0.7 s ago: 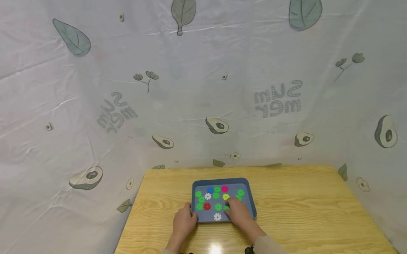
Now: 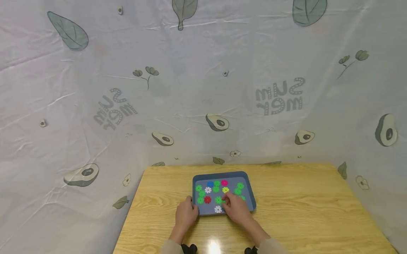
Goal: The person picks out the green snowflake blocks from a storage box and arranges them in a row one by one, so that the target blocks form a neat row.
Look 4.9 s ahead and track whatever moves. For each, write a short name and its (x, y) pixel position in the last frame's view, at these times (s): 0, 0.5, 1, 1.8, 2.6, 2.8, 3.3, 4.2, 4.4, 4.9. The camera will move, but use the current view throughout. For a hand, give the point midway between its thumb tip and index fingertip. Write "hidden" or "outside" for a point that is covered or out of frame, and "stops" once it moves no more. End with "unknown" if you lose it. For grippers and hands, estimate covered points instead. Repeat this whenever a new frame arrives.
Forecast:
green snowflake block: (224, 202) (202, 230) (199, 232) stops
green snowflake block: (219, 200) (219, 200) (219, 200) (219, 200) (218, 201) (218, 201) (216, 201) (210, 231) (209, 233) (208, 236)
right hand: (225, 203) (206, 228) (203, 232) (211, 209) (221, 200) (221, 200) (217, 202) (212, 231) (212, 233) (212, 230)

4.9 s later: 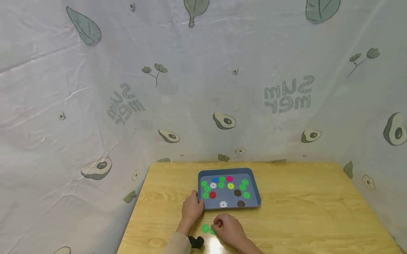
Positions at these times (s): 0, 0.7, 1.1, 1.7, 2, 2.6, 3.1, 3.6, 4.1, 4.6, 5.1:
green snowflake block: (247, 195) (247, 195) (245, 194) (245, 195) (236, 194) (222, 225) (220, 228) stops
right hand: (217, 225) (253, 198) (252, 198) (250, 196) (242, 194) (227, 224) (226, 227) (224, 218) (216, 197) (210, 194) (210, 195)

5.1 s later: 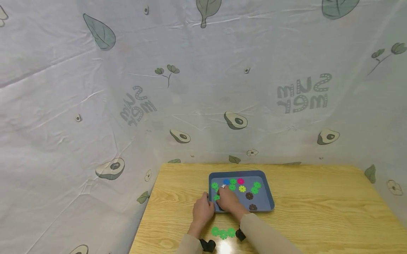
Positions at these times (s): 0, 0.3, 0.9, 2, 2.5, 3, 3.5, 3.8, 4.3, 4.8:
green snowflake block: (217, 198) (217, 198) (218, 195) (239, 228) (239, 232) stops
right hand: (221, 198) (222, 198) (222, 195) (243, 225) (245, 231) (245, 214) (240, 189) (238, 187) stops

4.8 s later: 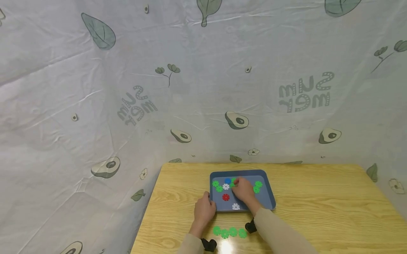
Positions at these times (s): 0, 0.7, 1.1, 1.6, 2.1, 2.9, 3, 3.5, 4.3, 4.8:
green snowflake block: (233, 186) (238, 208) (250, 226) (252, 234) stops
green snowflake block: (219, 188) (219, 188) (219, 188) (219, 188) (219, 188) (219, 188) (219, 188) (219, 188) (220, 190) (234, 198)
right hand: (237, 186) (243, 207) (255, 224) (258, 233) (258, 222) (231, 189) (229, 189) (223, 187) (224, 189) (239, 197)

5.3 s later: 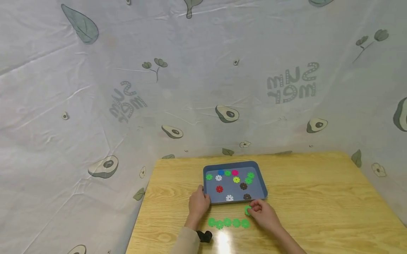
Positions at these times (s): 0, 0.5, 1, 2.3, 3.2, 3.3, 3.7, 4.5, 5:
green snowflake block: (247, 210) (254, 221) stops
green snowflake block: (209, 177) (209, 177) (209, 177) (209, 177) (209, 177) (209, 176) (225, 185) (263, 218) (262, 221)
right hand: (252, 208) (258, 218) (254, 213) (215, 176) (212, 176) (212, 176) (229, 184) (267, 216) (265, 219)

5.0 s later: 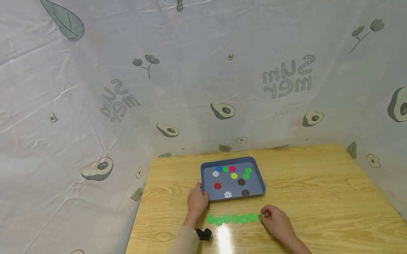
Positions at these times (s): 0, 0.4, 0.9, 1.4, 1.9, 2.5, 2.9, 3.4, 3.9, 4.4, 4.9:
green snowflake block: (246, 176) (246, 176) (246, 176) (246, 175) (246, 175) (249, 184) (264, 201) (270, 219) (268, 219) (268, 220) hidden
right hand: (263, 215) (263, 209) (252, 177) (249, 175) (248, 175) (253, 181) (268, 198) (274, 215) (272, 216) (261, 194) (236, 172)

